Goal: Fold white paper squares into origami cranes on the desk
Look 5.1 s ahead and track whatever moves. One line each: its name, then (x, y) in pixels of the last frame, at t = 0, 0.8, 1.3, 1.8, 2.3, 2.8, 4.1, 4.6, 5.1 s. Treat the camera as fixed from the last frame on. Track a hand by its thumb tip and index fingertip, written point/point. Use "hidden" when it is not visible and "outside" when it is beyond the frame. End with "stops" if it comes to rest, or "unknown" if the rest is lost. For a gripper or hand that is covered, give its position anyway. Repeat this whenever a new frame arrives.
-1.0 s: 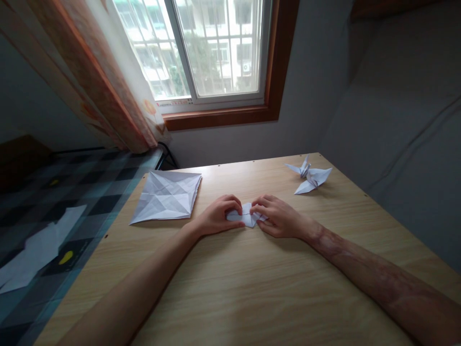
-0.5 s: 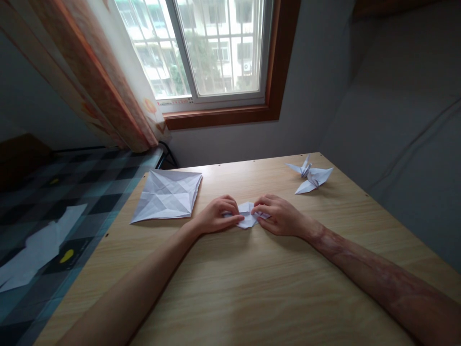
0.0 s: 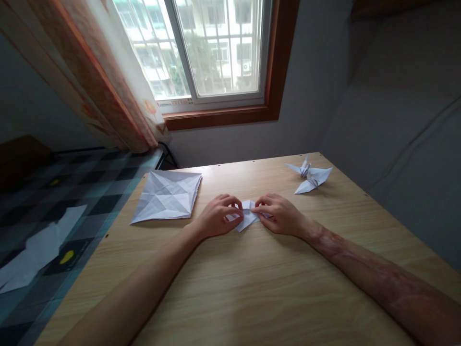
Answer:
left hand: (242, 218)/(242, 219) (239, 212)/(243, 201) (243, 228)/(245, 212) (240, 212)/(245, 211) (237, 211)/(246, 212) (242, 219)/(247, 212) (240, 209)/(242, 208) (239, 210)/(246, 210) (239, 213)/(247, 210)
right hand: (260, 216)/(251, 214) (261, 217)/(252, 210) (261, 216)/(254, 211) (262, 217)/(258, 211) (260, 215)/(255, 211) (259, 219)/(253, 213) (256, 207)/(253, 204) (259, 211)/(247, 211) (261, 213)/(246, 211)

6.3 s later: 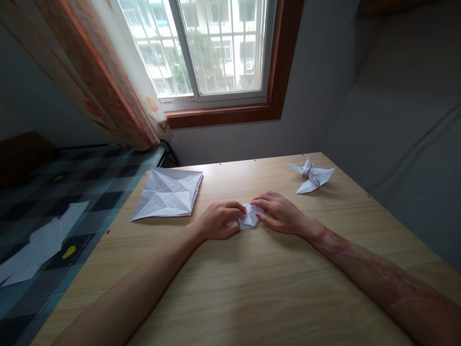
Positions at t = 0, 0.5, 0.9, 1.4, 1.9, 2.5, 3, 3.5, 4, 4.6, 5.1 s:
partly folded white origami paper: (249, 216) (250, 212) (252, 210) (251, 206) (251, 210) (251, 211) (246, 206) (243, 203) (242, 204) (235, 199) (238, 206)
left hand: (238, 221)/(246, 222) (242, 213)/(246, 214) (243, 219)/(246, 209) (234, 208)/(244, 208) (252, 222)/(246, 214) (250, 228)/(248, 217) (240, 219)/(242, 218) (236, 211)/(235, 210) (239, 217)/(238, 208) (225, 198)/(221, 198) (231, 202)/(229, 197)
right hand: (258, 215)/(250, 208) (260, 211)/(265, 218) (258, 213)/(256, 202) (259, 208)/(257, 195) (261, 205)/(256, 200) (261, 206)/(256, 200) (259, 208)/(256, 202) (260, 213)/(252, 211) (255, 229)/(247, 220) (255, 232)/(243, 220) (254, 238)/(241, 221)

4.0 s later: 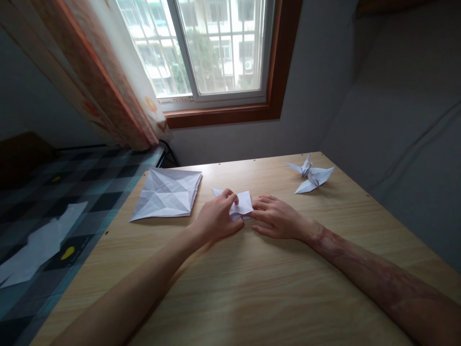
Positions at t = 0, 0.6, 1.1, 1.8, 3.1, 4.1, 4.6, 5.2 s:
left hand: (239, 217)/(237, 208) (224, 198)/(220, 198) (230, 201)/(229, 197) (226, 199)/(223, 197) (241, 201)/(238, 203) (226, 195)/(227, 195) (231, 211)/(232, 204) (228, 210)/(230, 203)
right hand: (255, 228)/(246, 220) (254, 232)/(243, 220) (254, 237)/(240, 221) (252, 239)/(241, 225) (242, 234)/(236, 205) (250, 230)/(243, 219) stops

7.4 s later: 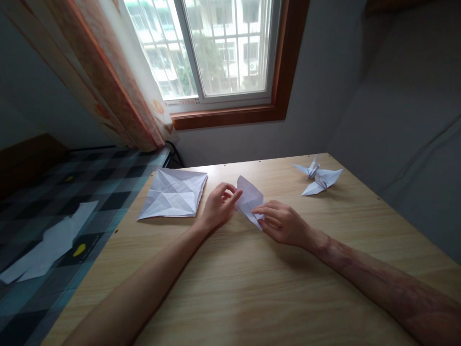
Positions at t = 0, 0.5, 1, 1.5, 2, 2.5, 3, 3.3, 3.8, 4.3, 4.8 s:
partly folded white origami paper: (249, 201) (249, 209) (249, 212) (248, 214) (249, 219) (249, 213) (251, 212) (252, 212) (256, 210) stops
left hand: (242, 192)/(236, 195) (245, 198)/(239, 202) (244, 208)/(249, 205) (247, 214)/(248, 205) (247, 209)/(250, 212) (245, 210)/(251, 200) (241, 203)/(247, 204) (244, 217)/(253, 206) (249, 214)/(250, 213) (248, 212)/(250, 213) (245, 208)/(248, 210)
right hand: (262, 220)/(253, 215) (266, 205)/(260, 202) (264, 206)/(264, 194) (267, 212)/(260, 191) (270, 211)/(257, 200) (269, 208)/(262, 203) (266, 210)/(265, 209) (266, 209)/(267, 211) (267, 211)/(263, 210) (272, 210)/(269, 206) (269, 216)/(267, 215)

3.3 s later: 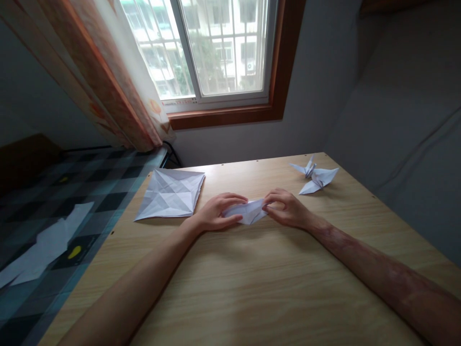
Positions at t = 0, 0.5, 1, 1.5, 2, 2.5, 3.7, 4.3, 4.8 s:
left hand: (242, 217)/(250, 205) (247, 213)/(248, 213) (245, 212)/(248, 213) (242, 208)/(246, 210) (241, 207)/(246, 209) (247, 219)/(247, 210) (246, 213)/(247, 213) (257, 228)/(252, 212) (257, 231)/(254, 209)
right hand: (263, 208)/(264, 210) (265, 210)/(261, 210) (269, 209)/(266, 205) (267, 215)/(265, 214) (262, 218)/(270, 224) (265, 223)/(269, 225) (261, 218)/(258, 211) (258, 218)/(258, 211) (256, 226)/(258, 210)

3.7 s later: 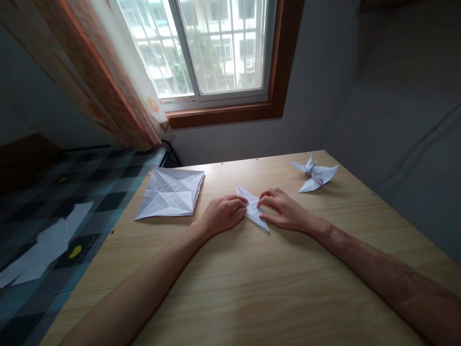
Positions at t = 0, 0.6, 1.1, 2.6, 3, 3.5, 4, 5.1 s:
left hand: (246, 211)/(247, 211) (257, 226)/(252, 210) (257, 229)/(254, 207) (246, 209)/(248, 205) (252, 220)/(253, 209) (248, 214)/(252, 213) stops
right hand: (261, 217)/(257, 210) (257, 217)/(258, 209) (256, 224)/(257, 209) (262, 209)/(260, 205) (261, 211)/(254, 197) (263, 210)/(260, 201) (262, 215)/(257, 207) (258, 215)/(261, 217)

